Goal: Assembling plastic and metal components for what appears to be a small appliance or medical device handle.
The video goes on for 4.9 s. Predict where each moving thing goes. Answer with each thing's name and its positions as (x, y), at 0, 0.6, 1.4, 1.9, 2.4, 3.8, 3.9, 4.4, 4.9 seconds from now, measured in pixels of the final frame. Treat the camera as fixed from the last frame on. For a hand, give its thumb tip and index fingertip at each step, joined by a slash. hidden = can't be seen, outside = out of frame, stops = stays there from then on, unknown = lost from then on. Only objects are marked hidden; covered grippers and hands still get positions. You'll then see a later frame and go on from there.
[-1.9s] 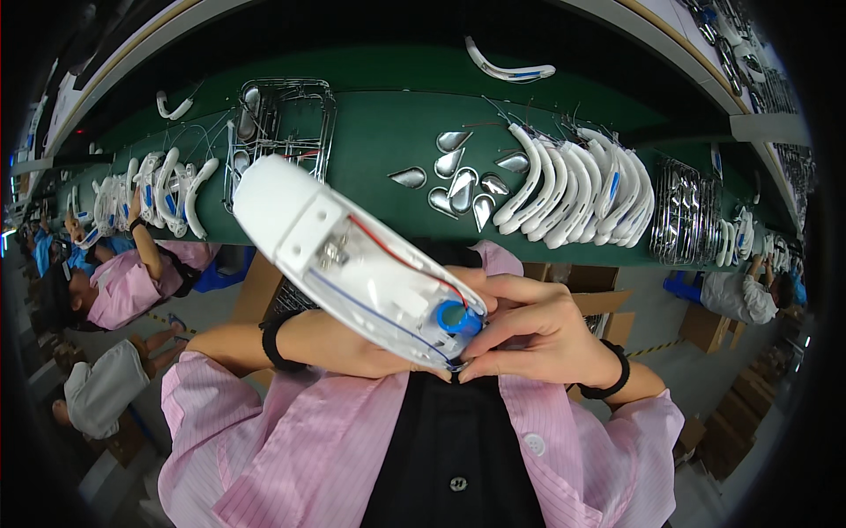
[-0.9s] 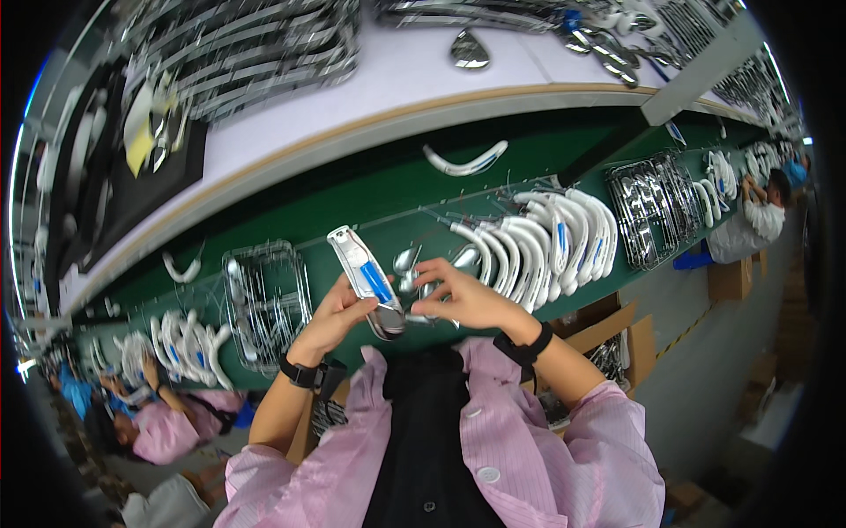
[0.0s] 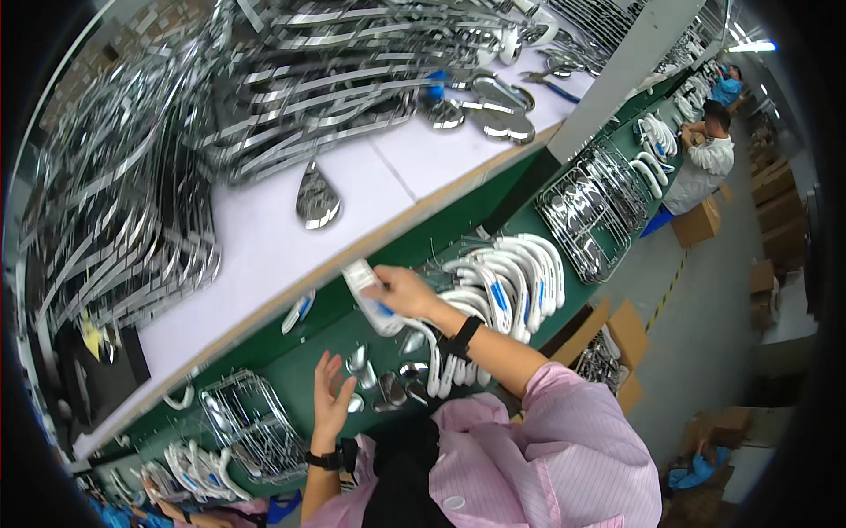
white curved handle with blue battery: (374, 298) (297, 453) (273, 450) (242, 480) (244, 493) (265, 479) (267, 470) (293, 375) (302, 345)
chrome teardrop cap: hidden (383, 352) (390, 398) (319, 463) (327, 475) (345, 491) (345, 487) (343, 391) hidden
left hand: (354, 379)/(326, 352) (321, 466)/(316, 453) (284, 449)/(295, 434) (259, 482)/(260, 448) (302, 489)/(273, 460) (292, 501)/(306, 446) (300, 501)/(305, 438) (304, 384)/(303, 361) (252, 352)/(241, 341)
right hand: (367, 291)/(371, 284) (377, 361)/(385, 349) (373, 417)/(364, 399) (327, 495)/(299, 465) (333, 504)/(302, 479) (338, 496)/(336, 490) (340, 489)/(344, 486) (329, 395)/(325, 380) (366, 358)/(352, 347)

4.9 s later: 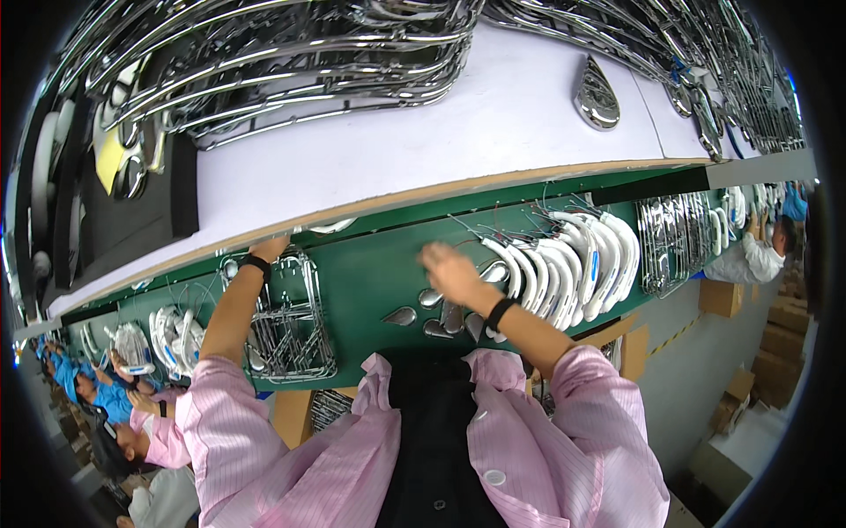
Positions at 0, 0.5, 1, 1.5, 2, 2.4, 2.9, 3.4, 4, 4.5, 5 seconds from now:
white curved handle with blue battery: (431, 246) (475, 208) stops
white curved handle with blue battery: (330, 226) (327, 226) (352, 327) (356, 377) (372, 409) (373, 401) (401, 324) (358, 198) (392, 169) stops
white curved handle with blue battery: (513, 275) (513, 275) (513, 275) (513, 275) (513, 275) (513, 275) (513, 275) (513, 275) (513, 275) (499, 283) (543, 319)
chrome teardrop cap: (427, 260) (440, 282) (421, 364) (427, 388) (441, 423) (413, 412) (412, 373) (386, 261) (368, 177) stops
chrome teardrop cap: hidden hidden hidden hidden hidden hidden hidden (474, 297) (509, 302) (552, 355) (579, 343)
left hand: (294, 230)/(285, 214) (330, 230)/(314, 223) (316, 351)/(372, 327) (408, 415)/(380, 367) (417, 460)/(392, 387) (362, 437)/(391, 375) (388, 349)/(414, 310) (365, 202)/(352, 184) (467, 321)/(466, 304) (485, 305)/(482, 292) (520, 330)/(528, 295)
right hand: (433, 276)/(423, 259) (439, 280)/(444, 263) (422, 396)/(443, 363) (421, 440)/(438, 405) (428, 462)/(413, 438) (445, 431)/(463, 405) (418, 376)/(416, 367) (481, 309)/(479, 292) (499, 312)/(507, 298) (562, 350)/(554, 339) (569, 367)/(590, 326)

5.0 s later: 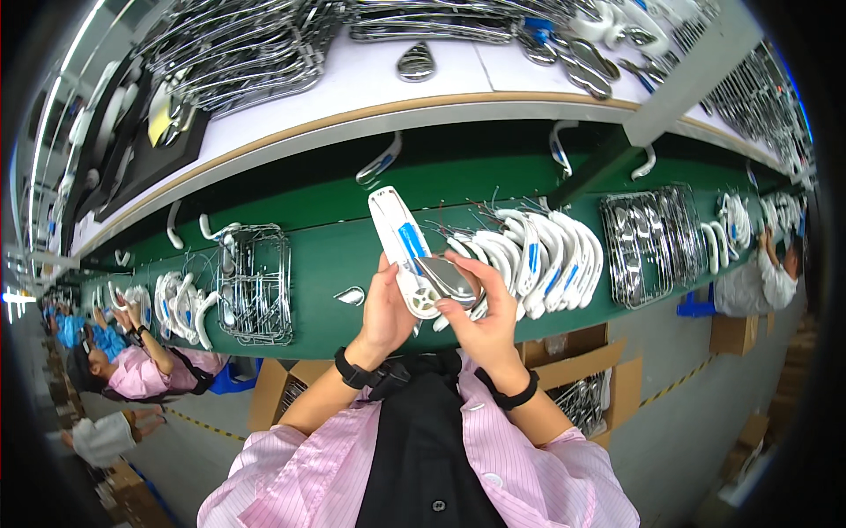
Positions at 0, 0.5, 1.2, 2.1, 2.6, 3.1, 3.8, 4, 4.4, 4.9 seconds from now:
white curved handle with blue battery: (403, 247) (362, 241) (392, 251) (411, 224) hidden hidden (378, 171) stops
white curved handle with blue battery: (218, 232) (218, 232) (218, 232) (218, 232) (218, 232) (218, 232) (246, 191) (260, 178) (143, 122) (325, 225)
chrome teardrop cap: (447, 279) (414, 298) (431, 314) (403, 270) hidden hidden hidden hidden (420, 177) (420, 177)
chrome teardrop cap: hidden hidden hidden hidden (432, 270) (416, 291) (444, 280) (444, 276) (430, 255) (392, 280)
left hand: (394, 265)/(411, 241) (399, 279)/(381, 240) (421, 303)/(415, 251) (406, 243)/(404, 223) (357, 194)/(353, 188) (308, 219)/(314, 221) (314, 204)/(312, 218) (319, 203)/(316, 217) (310, 209)/(317, 203) (337, 240)/(379, 216)
right hand: (438, 304)/(460, 263) (404, 325)/(423, 264) (423, 330)/(423, 303) (425, 275)/(434, 264) (442, 280)/(436, 265) (437, 303)/(441, 279) (447, 291)/(449, 273) (446, 288)/(447, 272) (431, 274)/(434, 250) (397, 300)/(411, 255)

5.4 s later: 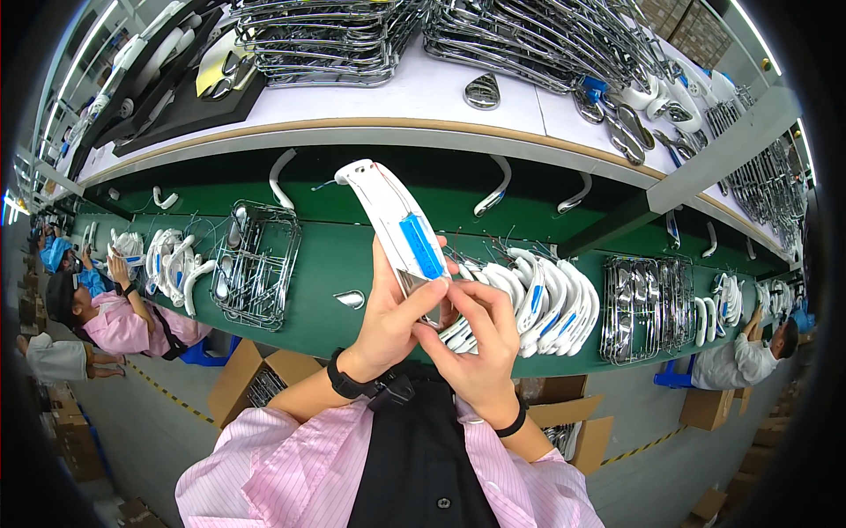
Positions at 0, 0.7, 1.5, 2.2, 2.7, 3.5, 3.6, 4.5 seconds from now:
white curved handle with blue battery: (403, 231) (462, 243) (502, 225) (438, 172) (469, 179) (513, 191) stops
white curved handle with blue battery: (278, 178) (278, 178) (278, 178) (352, 211) (330, 218) (373, 233) (375, 240) (345, 197)
chrome teardrop cap: (426, 298) (444, 318) (440, 330) hidden hidden hidden hidden hidden
left hand: (422, 270)/(414, 222) (451, 299)/(446, 239) (433, 272)/(453, 233) (353, 214)/(338, 225) (327, 202)/(327, 206) (350, 246)/(351, 233) (358, 255)/(358, 246) (408, 266)/(409, 232)
right hand: (423, 325)/(453, 284) (440, 328)/(425, 326) (442, 327)/(450, 319) (412, 235)/(430, 211) (384, 312)/(384, 304) (405, 290)/(417, 284) (412, 291)/(419, 288) (413, 313)/(439, 272)

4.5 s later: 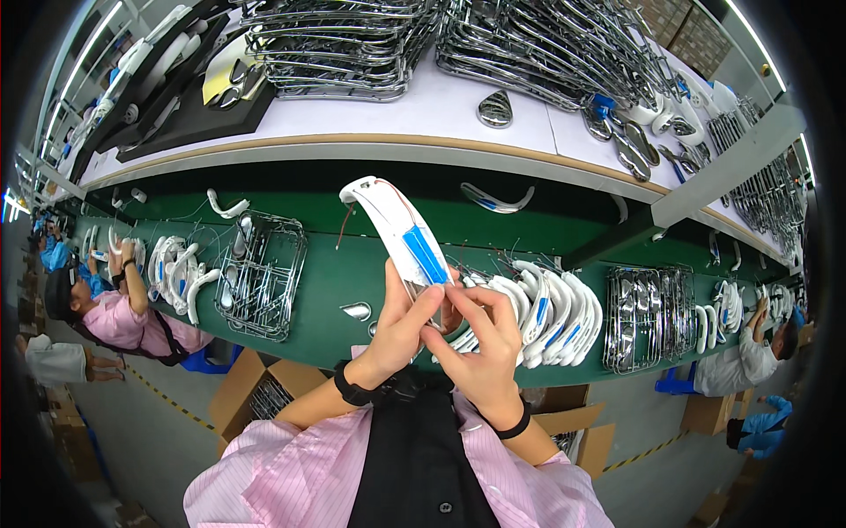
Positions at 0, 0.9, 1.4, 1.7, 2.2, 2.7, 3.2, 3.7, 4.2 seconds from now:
white curved handle with blue battery: (407, 240) (477, 243) (488, 178) (465, 192) (392, 188) (453, 194) stops
white curved handle with blue battery: hidden hidden hidden (483, 296) (483, 296) (476, 315) (456, 288) (427, 265) (434, 271)
chrome teardrop cap: (427, 304) (436, 321) (428, 318) (418, 287) (425, 251) (432, 216) stops
chrome teardrop cap: hidden hidden hidden hidden (398, 310) (528, 307) (479, 320) (440, 322) (446, 335)
left hand: (424, 283)/(424, 249) (436, 309)/(431, 248) (409, 277)/(442, 257) (412, 256)/(427, 250) (371, 218)/(359, 201) (449, 362)/(452, 343) (444, 329)/(454, 292) (447, 317)/(437, 270) (447, 330)/(436, 257)
right hand: (428, 328)/(455, 289) (430, 335)/(421, 337) (433, 320)/(437, 310) (426, 285)/(432, 281) (398, 315)/(411, 305) (537, 304)/(521, 296) (477, 344)/(501, 318) (440, 345)/(468, 307) (443, 350)/(438, 344)

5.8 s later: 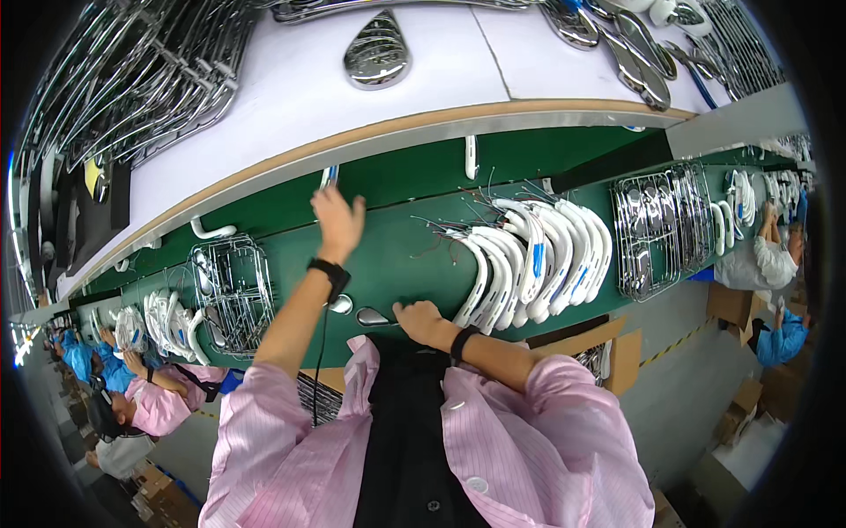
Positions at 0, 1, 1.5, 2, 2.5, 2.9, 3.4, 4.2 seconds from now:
white curved handle with blue battery: (480, 275) (371, 289) (340, 311) (363, 304) (389, 264) (353, 185) (358, 205) (358, 205)
white curved handle with blue battery: (209, 232) (209, 232) (209, 232) (209, 232) (209, 232) (209, 232) (229, 244) (262, 262)
chrome teardrop cap: (400, 310) (409, 361) (396, 387) (409, 397) (397, 382) (350, 239) hidden hidden
chrome teardrop cap: (373, 317) (373, 317) (373, 317) (373, 317) (373, 317) (373, 317) (378, 314) (394, 277)
left hand: (363, 204)/(338, 186) (385, 344)/(387, 283) (380, 364)/(360, 307) (392, 381)/(369, 307) (366, 332)/(376, 274) (371, 213)/(359, 187) (318, 198)/(311, 218) (252, 275)/(272, 250)
right hand: (412, 326)/(406, 312) (419, 368)/(435, 335) (414, 382)/(427, 358) (409, 390)/(410, 387) (398, 355)/(395, 349) (392, 306)/(387, 293) (387, 324)/(383, 317) (402, 292)/(403, 274)

